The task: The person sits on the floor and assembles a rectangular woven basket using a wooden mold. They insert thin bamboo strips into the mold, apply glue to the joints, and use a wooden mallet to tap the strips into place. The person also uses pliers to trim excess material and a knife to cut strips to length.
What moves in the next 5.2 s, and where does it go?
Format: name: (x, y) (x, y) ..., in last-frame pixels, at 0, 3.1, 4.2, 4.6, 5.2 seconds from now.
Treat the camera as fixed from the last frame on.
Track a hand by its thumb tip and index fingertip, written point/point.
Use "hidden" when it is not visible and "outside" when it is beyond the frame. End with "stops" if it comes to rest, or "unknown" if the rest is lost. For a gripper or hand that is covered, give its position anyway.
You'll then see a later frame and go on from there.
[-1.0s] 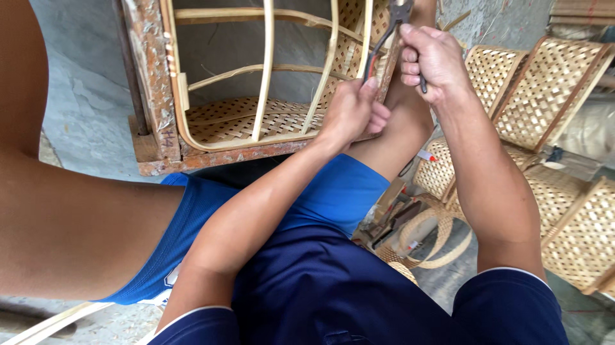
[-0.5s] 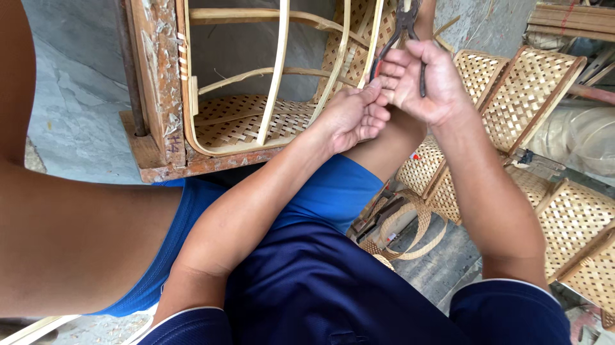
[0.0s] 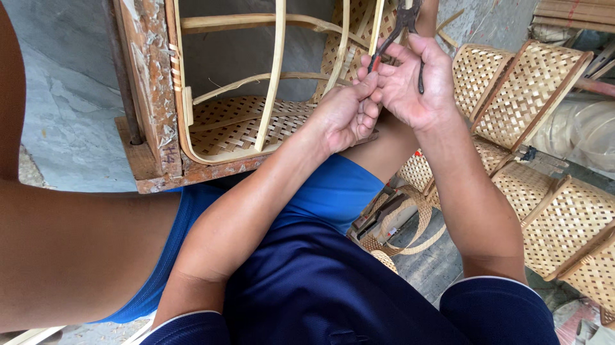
wooden mold with woven basket: (255, 81) (220, 34) outside outside outside
red and black handled pliers: (404, 34) (395, 126) (379, 154) (374, 164) (374, 164)
left hand: (371, 74)/(374, 96) outside outside (278, 144)/(274, 120) (167, 60)/outside
right hand: (415, 34)/(378, 44) (383, 126)/(393, 124) outside (358, 38)/(340, 18) (309, 36)/(347, 1)

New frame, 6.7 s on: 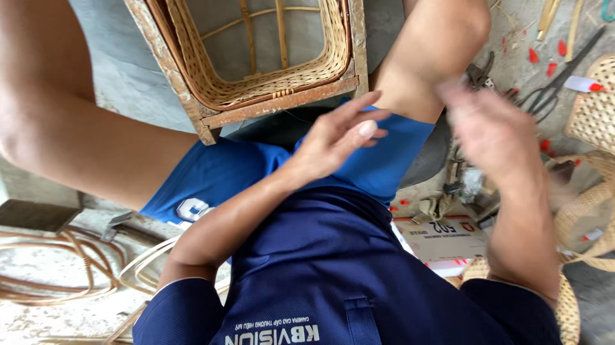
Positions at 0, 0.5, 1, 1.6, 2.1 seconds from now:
knife with long wooden handle: hidden (469, 129) (446, 161) (336, 136) (374, 156)
left hand: (366, 123)/(376, 102) (368, 105)/(383, 117) (366, 117)/(378, 130) (266, 117)/(289, 121) (300, 129)/(321, 134)
right hand: (462, 113)/(453, 100) (454, 135)/(416, 109) (419, 159)/(404, 128) (337, 143)/(303, 116) (365, 162)/(337, 134)

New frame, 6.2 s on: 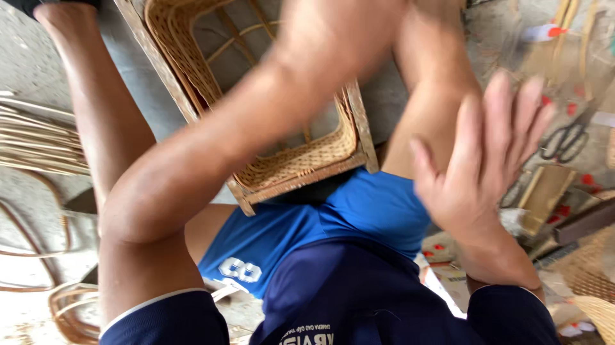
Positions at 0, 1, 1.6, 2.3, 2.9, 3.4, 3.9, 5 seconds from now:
left hand: (360, 32)/(351, 18) (343, 40)/(333, 13) (350, 32)/(336, 1) (234, 105)/(220, 83) (187, 78)/(152, 76) (175, 74)/(159, 84) (185, 81)/(160, 85) unknown
right hand: (419, 140)/(464, 103) (343, 28)/(368, 17) (351, 13)/(374, 25) (296, 50)/(302, 21) (213, 100)/(215, 98) (201, 98)/(196, 85) (196, 93)/(197, 90) (196, 100)/(200, 104)

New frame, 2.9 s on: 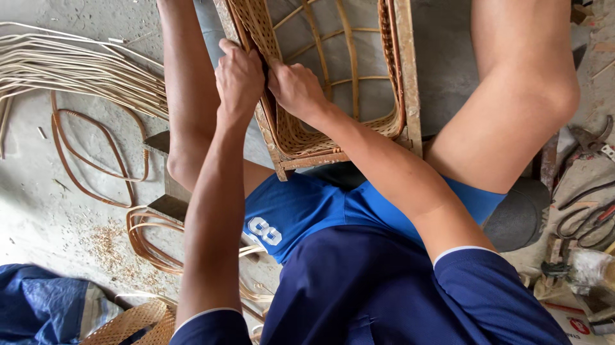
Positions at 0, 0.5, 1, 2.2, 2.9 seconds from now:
right hand: (270, 70)/(273, 69) (258, 66)/(257, 52) (254, 60)/(256, 58) (252, 66)/(256, 72) (271, 90)/(258, 66)

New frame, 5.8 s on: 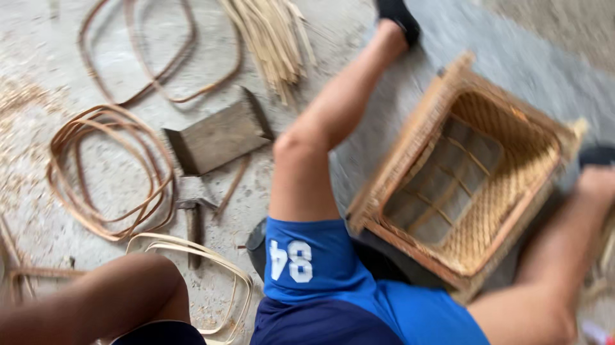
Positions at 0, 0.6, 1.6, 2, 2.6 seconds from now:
long thin bamboo strip: hidden (258, 39) (393, 95) (189, 55) (449, 179)
left hand: outside/(421, 4) (268, 40)/(265, 45) (408, 132)/(417, 108) (274, 26)/(296, 10) (358, 67)/(359, 68)
right hand: (577, 131)/(604, 113) (521, 205)/(538, 188) (428, 179)/(428, 159) (436, 109)/(428, 91) (556, 193)/(546, 182)

